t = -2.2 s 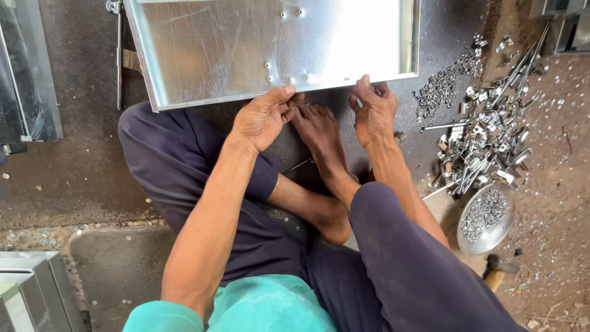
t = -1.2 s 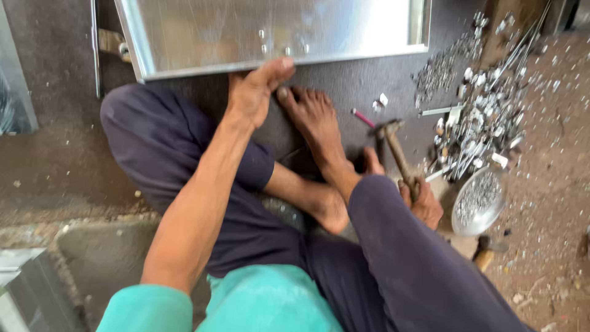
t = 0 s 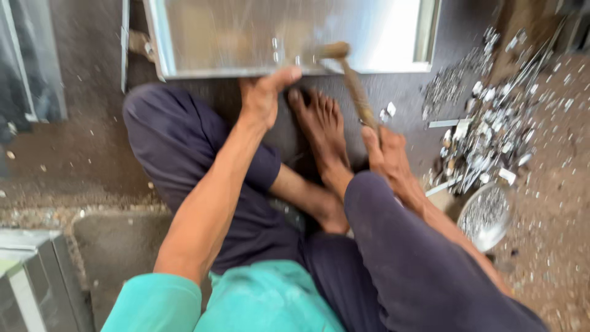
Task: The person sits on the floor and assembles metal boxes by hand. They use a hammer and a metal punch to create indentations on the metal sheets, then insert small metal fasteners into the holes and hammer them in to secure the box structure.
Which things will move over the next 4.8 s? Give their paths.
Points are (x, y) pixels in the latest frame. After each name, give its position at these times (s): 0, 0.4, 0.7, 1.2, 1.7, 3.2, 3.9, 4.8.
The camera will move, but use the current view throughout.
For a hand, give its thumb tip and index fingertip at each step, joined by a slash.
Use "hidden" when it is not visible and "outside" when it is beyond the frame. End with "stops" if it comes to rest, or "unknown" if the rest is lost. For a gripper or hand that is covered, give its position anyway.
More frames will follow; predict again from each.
shiny sheet-metal door panel: (293, 14) (309, 0) (329, 9) (351, 6) (350, 12) (398, 3) stops
small wooden-handled hammer: (357, 92) (375, 93) (450, 32) (395, 87) (484, 146) (467, 154) stops
small metal latch bracket: (388, 111) (388, 111) (388, 111) (388, 111) (388, 111) (403, 86) (393, 92) (379, 110)
left hand: (294, 72)/(279, 51) (294, 72)/(282, 51) (313, 55)/(313, 56) (321, 64)/(310, 48) (305, 68)/(297, 52) (383, 96)/(395, 74) (380, 105)/(380, 100) (370, 113)/(372, 109)
right hand: (374, 131)/(376, 136) (381, 117)/(388, 124) (388, 64)/(418, 47) (390, 130)/(389, 132) (407, 134)/(398, 145) (424, 93)/(427, 86) (395, 105)/(397, 99) (381, 112)/(380, 109)

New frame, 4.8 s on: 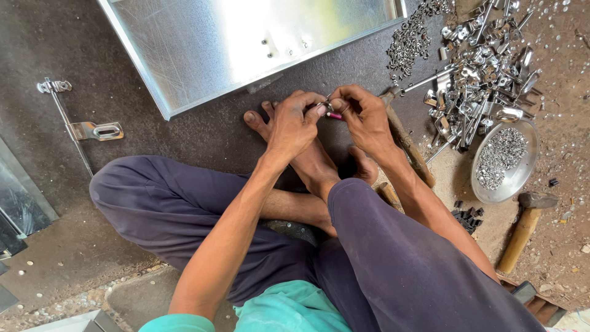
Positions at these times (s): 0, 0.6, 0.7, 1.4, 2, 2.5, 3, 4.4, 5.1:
shiny sheet-metal door panel: (249, 28) (249, 28) (255, 29) hidden hidden outside (159, 52) (199, 47) (220, 52)
small wooden-handled hammer: (406, 140) (406, 140) (406, 140) (406, 140) (406, 140) hidden hidden hidden (277, 123)
left hand: (322, 108)/(324, 102) (298, 94)/(290, 72) (276, 82)/(277, 59) unknown
right hand: (334, 102)/(333, 98) (338, 102)/(333, 98) (338, 101)/(333, 91) outside outside outside (268, 62)/(271, 67) (316, 91)/(327, 78) (333, 139)/(335, 143)

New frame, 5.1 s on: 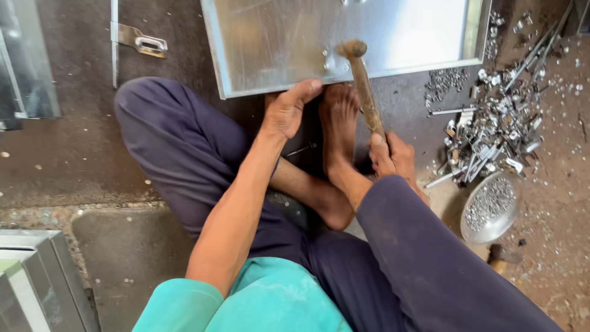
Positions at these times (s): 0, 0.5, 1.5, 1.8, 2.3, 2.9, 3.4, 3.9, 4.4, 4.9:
shiny sheet-metal door panel: (346, 18) (345, 42) (392, 1) outside outside (375, 33) (366, 28) (355, 16) (362, 8) outside
small wooden-handled hammer: (366, 97) (365, 100) (422, 131) (419, 118) (419, 118) (427, 148) (382, 105) (373, 89) (409, 133) (322, 2)
left hand: (312, 86)/(310, 73) (307, 94)/(311, 89) (341, 43)/(341, 41) outside (310, 66)/(310, 67) (288, 21)/(277, 29) (276, 38)/(252, 27) (272, 28)/(246, 11) (275, 41)/(262, 36) outside/(235, 23)
right hand: (377, 139)/(371, 145) (374, 134)/(375, 141) (409, 135)/(429, 120) (296, 49)/outside (328, 66)/(335, 45) (431, 177)/(446, 176) (386, 148)/(382, 157) (380, 145)/(377, 151) (415, 168)/(412, 177) (391, 20)/(387, 5)

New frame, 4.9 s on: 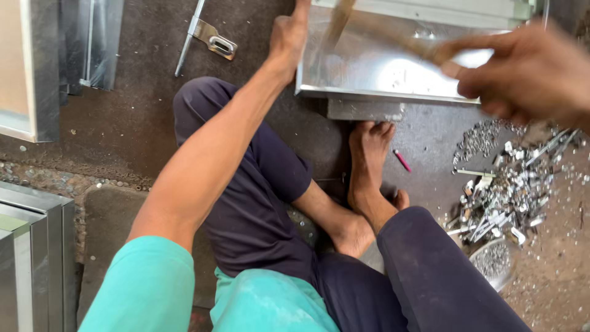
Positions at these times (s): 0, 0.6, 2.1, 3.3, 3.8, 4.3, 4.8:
shiny sheet-metal door panel: (419, 32) (427, 30) (398, 101) stops
small wooden-handled hammer: (406, 44) (478, 160) (474, 200) stops
sliding bolt latch with hasp: (196, 29) (196, 29) (196, 49) (372, 96) (354, 87) (367, 88) (369, 87)
left hand: outside/(297, 38) (318, 0)/(308, 44) (201, 14)/(196, 4) (426, 116)/(428, 113) (369, 92)/(371, 84) (381, 93)/(378, 83) (379, 96)/(381, 81)
right hand: (459, 72)/(453, 57) (463, 197)/(478, 185) (474, 140)/(475, 137) (508, 109)/(509, 109) (432, 84)/(432, 82) (388, 80)/(390, 77) (396, 71)/(400, 70)

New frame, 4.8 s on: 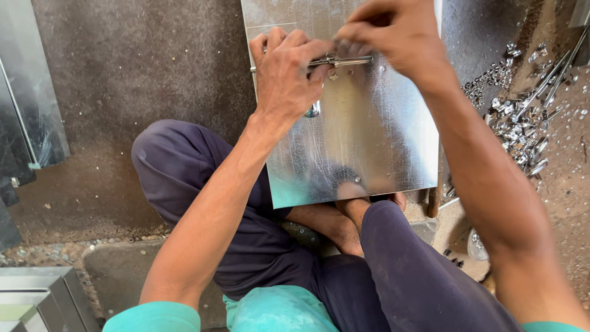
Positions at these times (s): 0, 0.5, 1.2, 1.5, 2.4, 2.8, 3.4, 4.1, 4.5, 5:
shiny sheet-metal door panel: (346, 83) (346, 83) (348, 80) (352, 80) (439, 96) (409, 91) (382, 76) (350, 10) outside (302, 23)
sliding bolt latch with hasp: (315, 65) (316, 65) (321, 61) (316, 49) (366, 124) (384, 151) (404, 147) (366, 87) (315, 34) (319, 127)
grey iron anvil block: hidden hidden hidden hidden hidden hidden hidden (358, 100) (340, 45) hidden
left hand: (333, 68)/(331, 50) (314, 66)/(321, 47) (290, 62)/(276, 38) (291, 118)/(277, 64) (370, 176)/(434, 146) (356, 162)/(401, 145) (323, 111)/(325, 104) (343, 52)/(343, 40) outside (284, 69)/(302, 67)
right hand: (345, 34)/(350, 31) (353, 64)/(350, 56) (351, 64)/(364, 37) (349, 63)/(346, 33) (443, 118)/(418, 92) (416, 107)/(394, 91) (422, 109)/(396, 93) (363, 105)/(382, 79) (313, 50)/(353, 35) (424, 168)/(446, 166)

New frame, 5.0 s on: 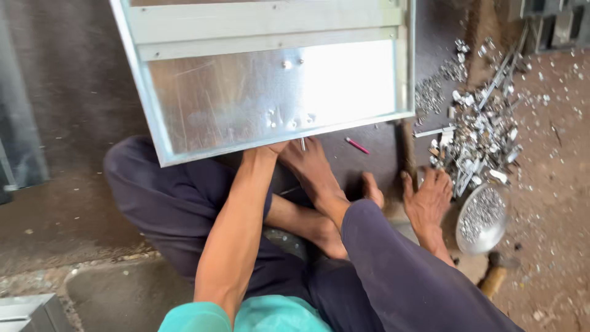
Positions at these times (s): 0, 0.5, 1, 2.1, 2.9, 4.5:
shiny sheet-metal door panel: (272, 51) (277, 60) (281, 57) (304, 56) (324, 62) hidden
small wooden-handled hammer: (407, 155) (383, 131) (373, 83) (420, 78) (415, 82) (317, 131)
sliding bolt latch with hasp: (302, 144) (298, 135) (299, 130) (325, 147) (328, 132) hidden
left hand: (263, 95)/(280, 91) (260, 83)/(275, 80) (261, 77)/(274, 73) (291, 100)/(300, 99) (319, 147)/(338, 103) unknown
right hand: (407, 170)/(426, 166) (387, 170)/(386, 159) (363, 138)/(359, 131) (383, 132)/(408, 125) (387, 117)/(401, 120) (340, 144)/(354, 144)

